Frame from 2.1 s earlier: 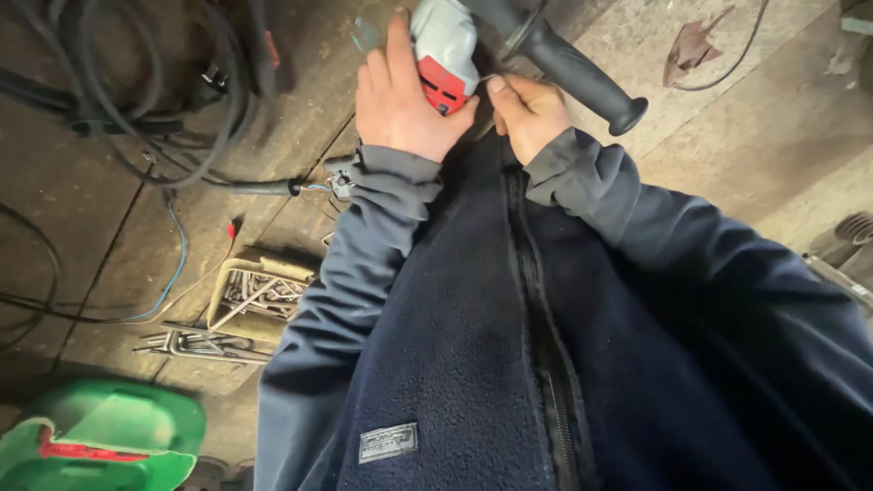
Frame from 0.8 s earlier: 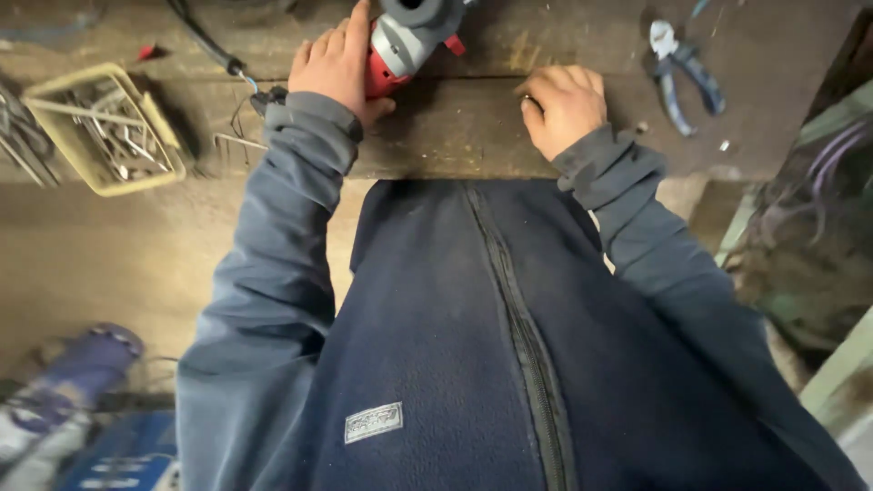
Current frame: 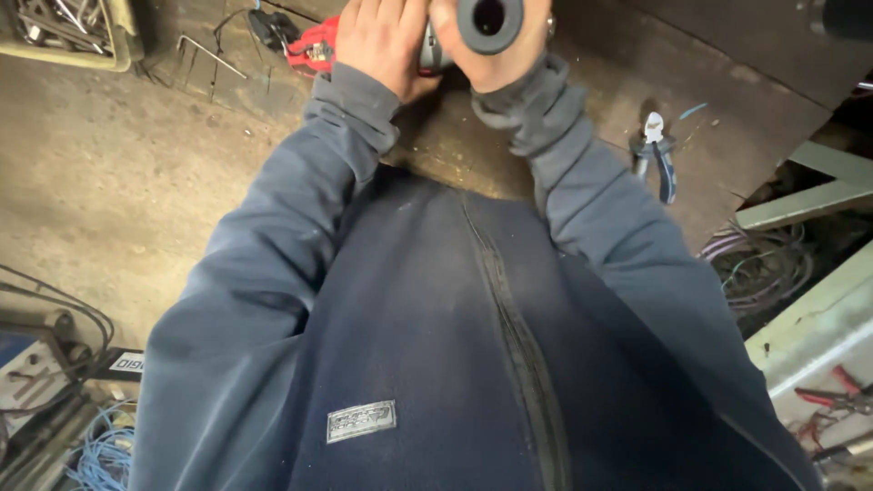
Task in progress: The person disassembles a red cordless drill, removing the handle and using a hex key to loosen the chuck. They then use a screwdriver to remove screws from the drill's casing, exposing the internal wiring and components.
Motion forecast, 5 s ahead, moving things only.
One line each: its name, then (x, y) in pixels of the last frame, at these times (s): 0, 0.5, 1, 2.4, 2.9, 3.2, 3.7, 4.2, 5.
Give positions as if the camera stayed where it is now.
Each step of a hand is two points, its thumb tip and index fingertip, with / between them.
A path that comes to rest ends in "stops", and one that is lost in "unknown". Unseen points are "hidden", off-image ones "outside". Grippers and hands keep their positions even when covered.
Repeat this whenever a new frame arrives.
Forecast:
red power drill: (375, 45) (373, 85) (362, 85) (352, 85) (346, 88) (349, 89) (343, 89) (339, 84) (405, 84)
black side handle with clamp ring: (488, 22) (556, 95) (541, 162) (525, 187) (514, 174) (541, 183) (558, 165) (554, 152) (820, 300)
left hand: (427, 75)/outside (423, 161)/(445, 84) (351, 115)/(360, 50) (370, 112)/(359, 63) (382, 118)/(361, 61) (384, 127)/(361, 61) (360, 124)/(367, 65) (340, 124)/(352, 62) (402, 114)/(408, 75)
right hand: (441, 7)/outside (541, 67)/(553, 70) (603, 131)/(581, 149) (578, 211)/(603, 127) (576, 220)/(602, 141) (599, 195)/(614, 153) (677, 195)/(728, 69) (667, 148)/(723, 59) outside

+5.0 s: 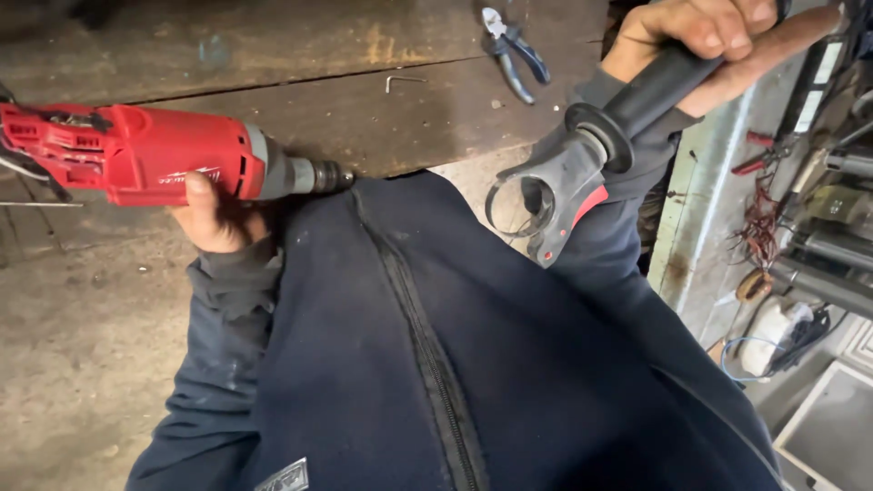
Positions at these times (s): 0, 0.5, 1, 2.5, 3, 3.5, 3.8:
red power drill: (177, 157) (183, 136) (101, 142) stops
black side handle with clamp ring: (630, 116) (639, 87) (533, 91) (367, 152) (388, 153) (306, 140) (346, 147)
left hand: (194, 185)/(181, 146) (195, 149)/(151, 131) (363, 257)/(308, 149) (256, 327)/(143, 192) (254, 328)/(144, 190) (241, 306)/(95, 161) (239, 321)/(105, 173)
right hand: (841, 21)/(778, 9) outside outside (485, 89)/(426, 78) (476, 43)/(449, 107) (450, 85)/(412, 21) (486, 68)/(462, 51)

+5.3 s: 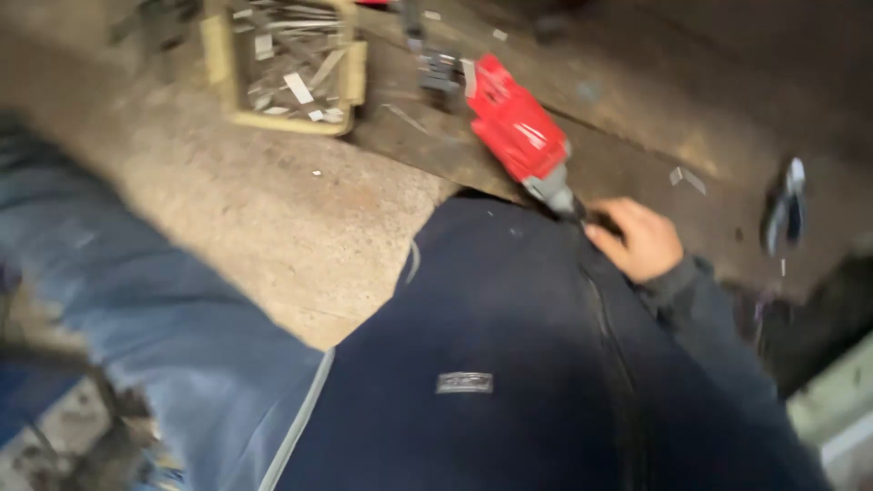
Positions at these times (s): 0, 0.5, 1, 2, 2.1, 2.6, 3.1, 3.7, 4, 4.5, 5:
red power drill: (525, 136) (499, 144) (507, 151) (565, 170) (582, 178) (608, 200) (609, 179) (609, 179) (609, 179) (609, 179) (580, 184)
small silver hex key: (687, 179) (687, 179) (709, 197) hidden hidden (704, 276) (703, 276) (727, 241) (707, 259) (687, 222) (666, 204)
right hand: (588, 233)/(591, 209) (550, 240)/(573, 201) (658, 213)/(677, 190) (662, 226)/(671, 223) (668, 225)/(676, 219) (634, 296)/(626, 274) (641, 300)/(626, 287) (626, 256)/(638, 243) (618, 273)/(611, 262) (607, 255)/(603, 252) (600, 212)/(601, 221)

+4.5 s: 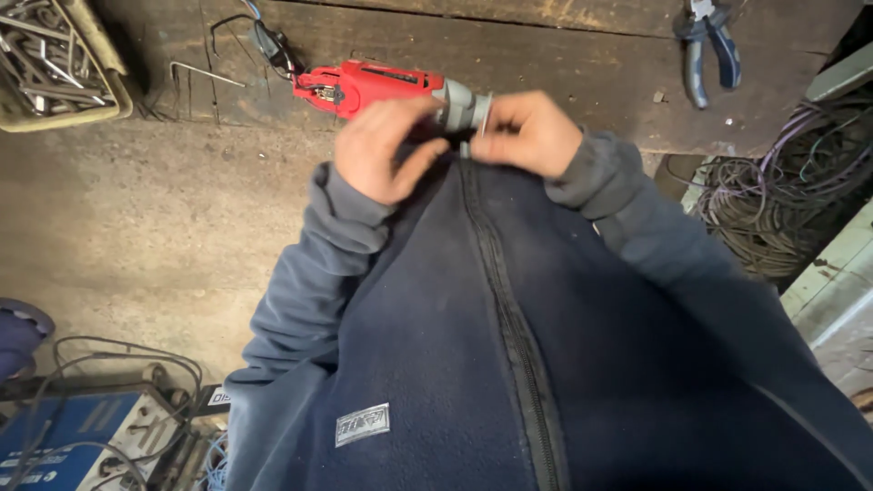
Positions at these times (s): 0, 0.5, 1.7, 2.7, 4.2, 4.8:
red power drill: (393, 90) (401, 102) (398, 106) stops
small silver hex key: (484, 120) (476, 96) (466, 111) (460, 128) (462, 134) (470, 99)
left hand: (444, 150)/(437, 113) (436, 154)/(435, 77) stops
right hand: (475, 168)/(477, 163) (461, 114)/(472, 122) (456, 125)/(468, 130) (479, 143)/(469, 133) (462, 135)/(467, 124) (457, 121)/(466, 132)

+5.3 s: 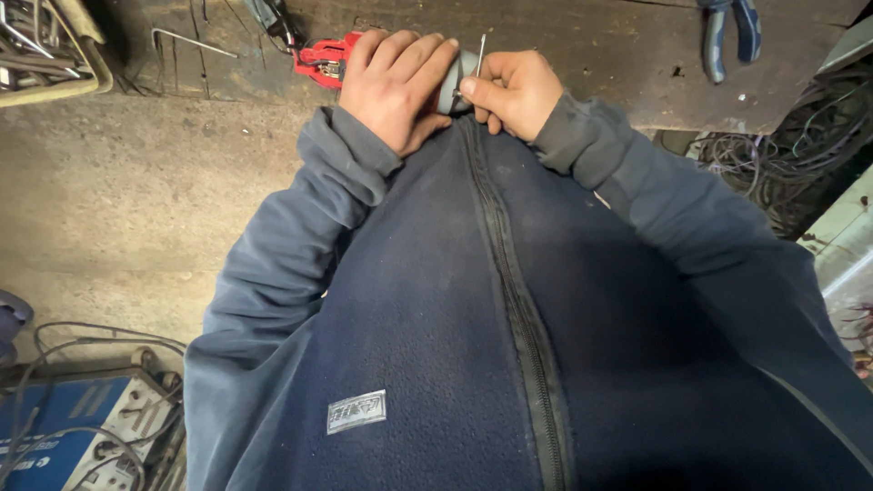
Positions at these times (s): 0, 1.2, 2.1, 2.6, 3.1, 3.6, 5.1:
small silver hex key: (479, 60) (481, 62) (481, 60) (470, 105) (489, 59) (483, 55) (510, 49)
right hand: (465, 84)/(474, 101) (467, 88)/(473, 100) (466, 86)/(477, 97) (465, 94)/(470, 82) (474, 80)/(481, 91) (468, 80)/(475, 99) (486, 72)/(490, 82)

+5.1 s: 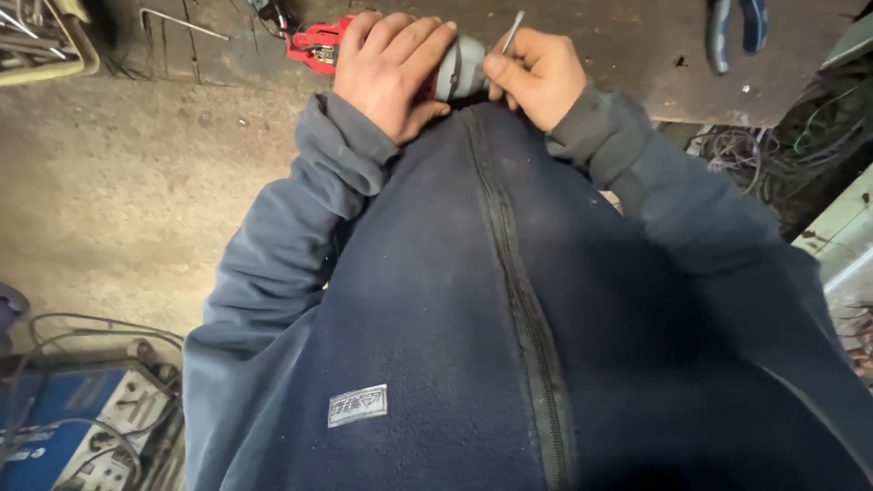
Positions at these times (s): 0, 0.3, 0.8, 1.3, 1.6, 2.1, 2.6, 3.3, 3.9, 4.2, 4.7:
small silver hex key: (510, 35) (478, 40) (477, 43) (478, 39) (478, 37) (477, 42) (466, 103) (494, 86) (473, 82) stops
left hand: (440, 114)/(444, 28) (440, 115)/(448, 23) (442, 114)/(444, 27) (439, 116)/(442, 23) (435, 115)/(441, 26) (435, 115)/(439, 26) (435, 118)/(441, 29) (483, 91)/(478, 74) (445, 95)/(456, 63) (446, 89)/(451, 71) (461, 91)/(463, 75)
right hand: (486, 59)/(490, 70) (466, 64)/(471, 87) (465, 70)/(476, 86) (469, 88)/(473, 78) (464, 63)/(473, 79) (464, 64)/(469, 87) (460, 90)/(465, 79) (504, 99)/(505, 100) (497, 88)/(491, 107) (496, 85)/(490, 104) (486, 87)/(481, 108)

